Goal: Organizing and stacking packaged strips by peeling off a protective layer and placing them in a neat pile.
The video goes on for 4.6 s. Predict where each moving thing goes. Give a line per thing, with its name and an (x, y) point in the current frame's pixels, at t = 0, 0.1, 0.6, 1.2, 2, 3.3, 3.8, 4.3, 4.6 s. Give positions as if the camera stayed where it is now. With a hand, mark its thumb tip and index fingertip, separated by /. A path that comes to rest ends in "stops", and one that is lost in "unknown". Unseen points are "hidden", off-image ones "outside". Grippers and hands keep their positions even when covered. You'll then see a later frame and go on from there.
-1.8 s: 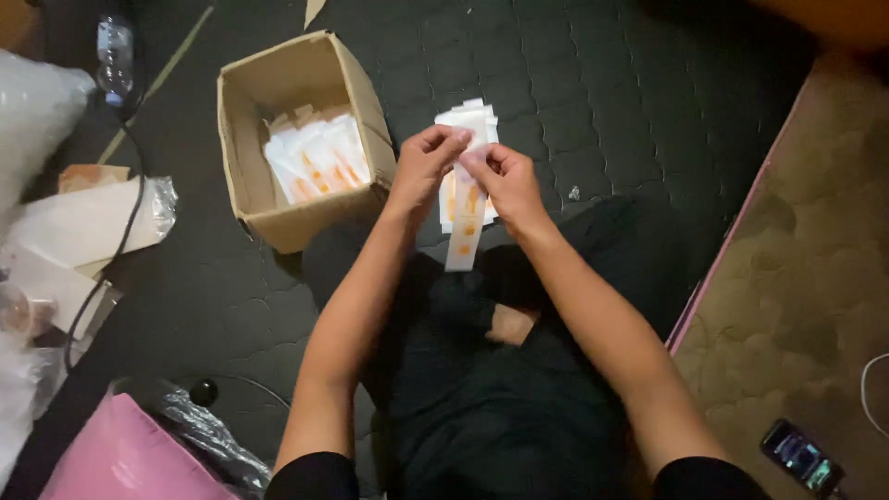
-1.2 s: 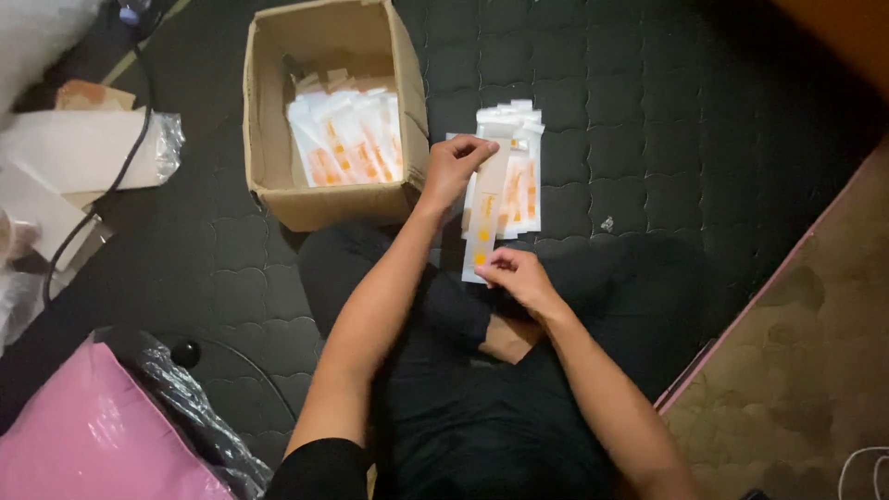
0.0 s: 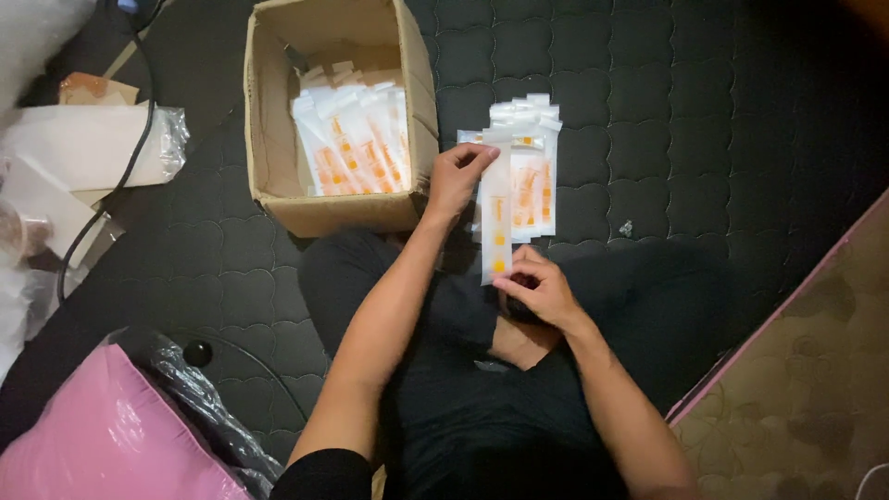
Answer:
translucent sleeve with orange print: (496, 208) (501, 205) (508, 200) (496, 224) (502, 225) (536, 198) (529, 190) stops
left hand: (497, 151)/(494, 152) (494, 159)/(493, 162) (516, 175)/(518, 171) (506, 157)/(501, 163) (505, 160)/(500, 162) (469, 197)/(472, 196) (457, 191)/(459, 193) stops
right hand: (493, 285)/(495, 277) (503, 271)/(504, 262) (579, 192)/(523, 188) (508, 258)/(482, 260) (503, 278)/(489, 277) (546, 193)/(548, 195) (581, 183)/(584, 184) stops

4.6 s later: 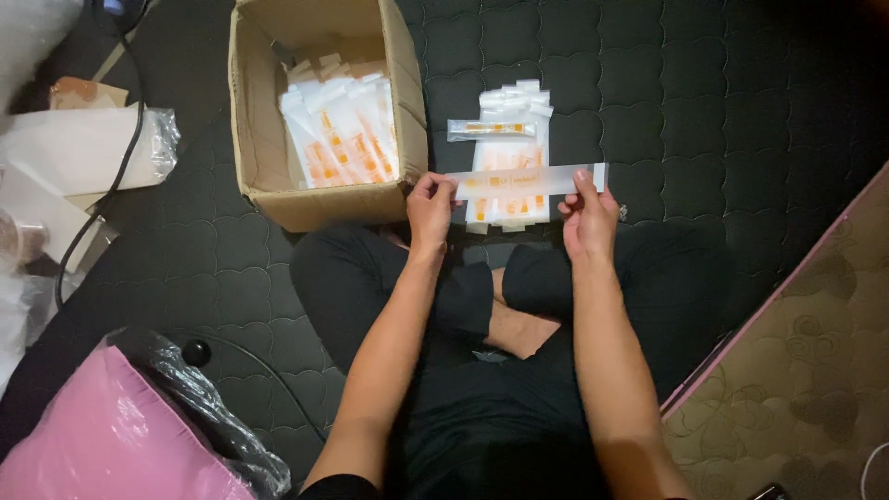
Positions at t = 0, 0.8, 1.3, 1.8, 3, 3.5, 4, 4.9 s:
translucent sleeve with orange print: (526, 181) (525, 210) (510, 193) (504, 197) (508, 200) (547, 198) (530, 190) (530, 190)
left hand: (453, 186)/(456, 185) (507, 190)/(505, 188) (501, 136)/(497, 140) (492, 145)/(486, 146) (485, 143)/(481, 149) (490, 199)/(485, 192) (476, 202)/(468, 201) (472, 197)/(461, 202)
right hand: (579, 173)/(582, 174) (525, 196)/(526, 194) (506, 233)/(508, 233) (507, 265)/(507, 264) (521, 258)/(520, 256) (569, 203)/(561, 204) (566, 181)/(573, 183) (582, 183)/(592, 184)

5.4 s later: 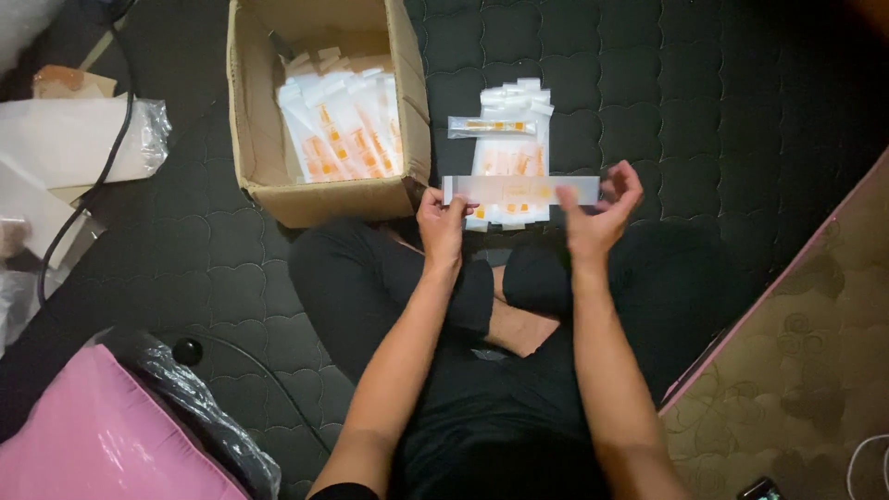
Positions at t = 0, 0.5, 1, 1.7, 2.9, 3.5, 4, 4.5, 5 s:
translucent sleeve with orange print: (521, 190) (508, 206) (518, 200) (498, 195) (528, 165) (555, 165) (537, 157) (548, 152) (564, 152)
narrow filled packet with orange print: (492, 126) (492, 126) (492, 126) (492, 126) (492, 126) (496, 112) (509, 70) (497, 106) (517, 109)
left hand: (465, 199)/(455, 202) (518, 222)/(502, 200) (532, 169)/(531, 176) (498, 132)/(518, 134) (527, 100)/(526, 107) (485, 114)/(488, 115) (503, 99)/(499, 75) (493, 100)/(494, 105) (509, 121)/(508, 107)
right hand: (554, 184)/(624, 163) (517, 203)/(513, 195) (512, 201)/(513, 202) (502, 263)/(489, 256) (535, 182)/(536, 165) (559, 179)/(564, 164) (538, 145)/(547, 133) (527, 154)/(538, 143) (570, 135)/(588, 121)

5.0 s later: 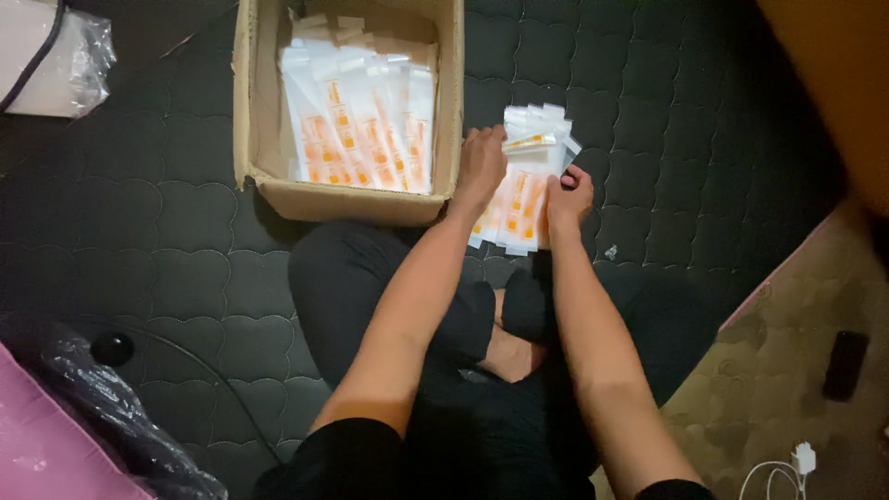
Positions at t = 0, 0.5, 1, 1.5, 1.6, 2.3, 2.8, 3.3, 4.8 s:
translucent sleeve with orange print: hidden hidden hidden hidden hidden hidden (324, 73) (504, 222) (509, 223)
narrow filled packet with orange print: (514, 146) (520, 141) (509, 150) (494, 150) stops
left hand: (500, 155)/(503, 141) (502, 155)/(505, 139) (499, 148)/(505, 146) (536, 111)/(542, 100) (450, 27)/(460, 13) (345, 40)/(346, 31) (309, 37)/(302, 46) (436, 199)/(429, 201) (444, 212)/(445, 205)
right hand: (551, 176)/(569, 166) (559, 175)/(568, 169) (542, 170)/(560, 167) (550, 111)/(560, 93) (470, 78)/(474, 51) (379, 82)/(387, 82) (325, 52)/(340, 68) (515, 229)/(514, 225) (576, 232)/(574, 222)

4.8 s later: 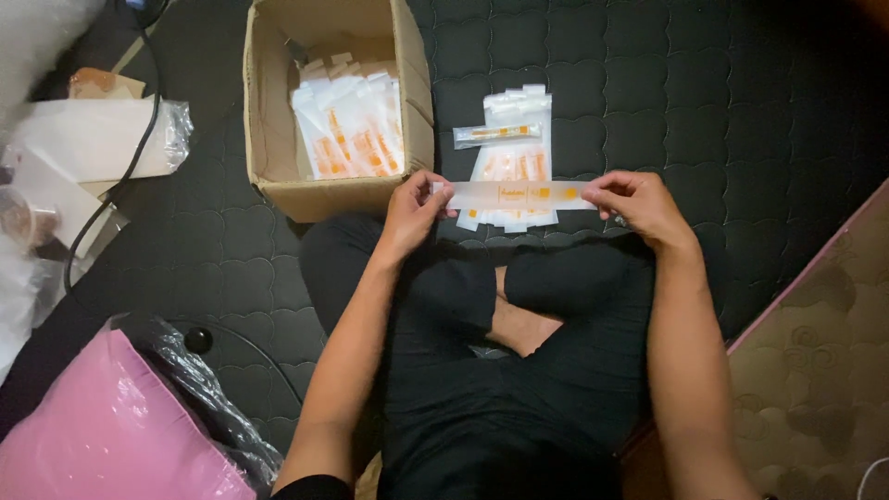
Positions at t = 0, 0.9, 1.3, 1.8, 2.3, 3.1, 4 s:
translucent sleeve with orange print: (515, 196) (523, 224) (524, 239) (512, 220) (502, 222) (498, 225) (554, 204)
left hand: (449, 191)/(451, 186) (531, 180)/(529, 176) (547, 162)/(543, 157) (520, 144)/(516, 142) (508, 151)/(505, 150) (505, 154)/(503, 151) (475, 194)/(476, 193)
right hand: (589, 196)/(587, 187) (525, 192)/(527, 183) (515, 218)/(519, 214) (502, 274)/(504, 270) (495, 277)/(495, 275) (493, 281)/(491, 273) (594, 218)/(593, 229)

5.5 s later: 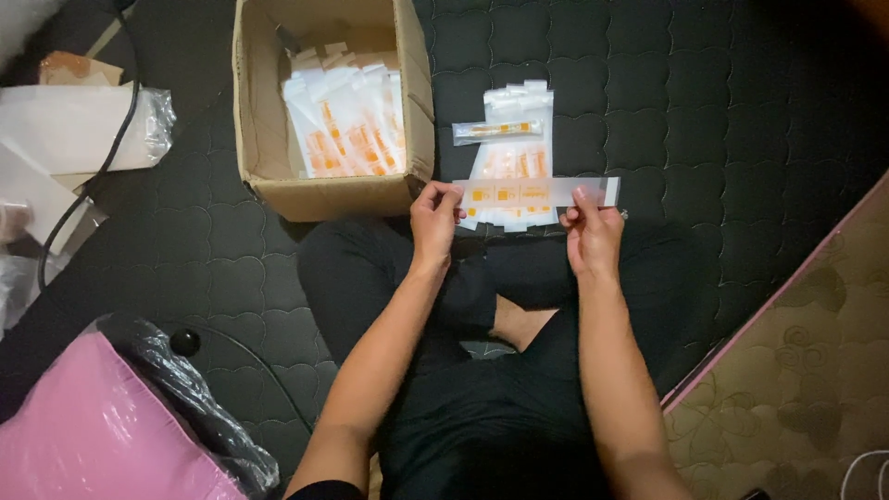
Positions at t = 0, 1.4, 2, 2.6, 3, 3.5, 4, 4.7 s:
translucent sleeve with orange print: (535, 193) (517, 207) (509, 211) (509, 209) (509, 213) (521, 226) (511, 197) (515, 230)
left hand: (456, 191)/(461, 194) (514, 171)/(509, 176) (508, 159)/(505, 163) (506, 155)/(502, 157) (507, 159)/(502, 161) (512, 185)/(508, 187) (511, 161)/(525, 149) (521, 160)/(519, 167)
right hand: (577, 189)/(585, 196) (509, 208)/(513, 208) (508, 271)/(509, 270) (510, 270)/(510, 274) (509, 273)/(508, 280) (525, 269)/(527, 274) (560, 191)/(535, 189) (516, 260)/(498, 261)

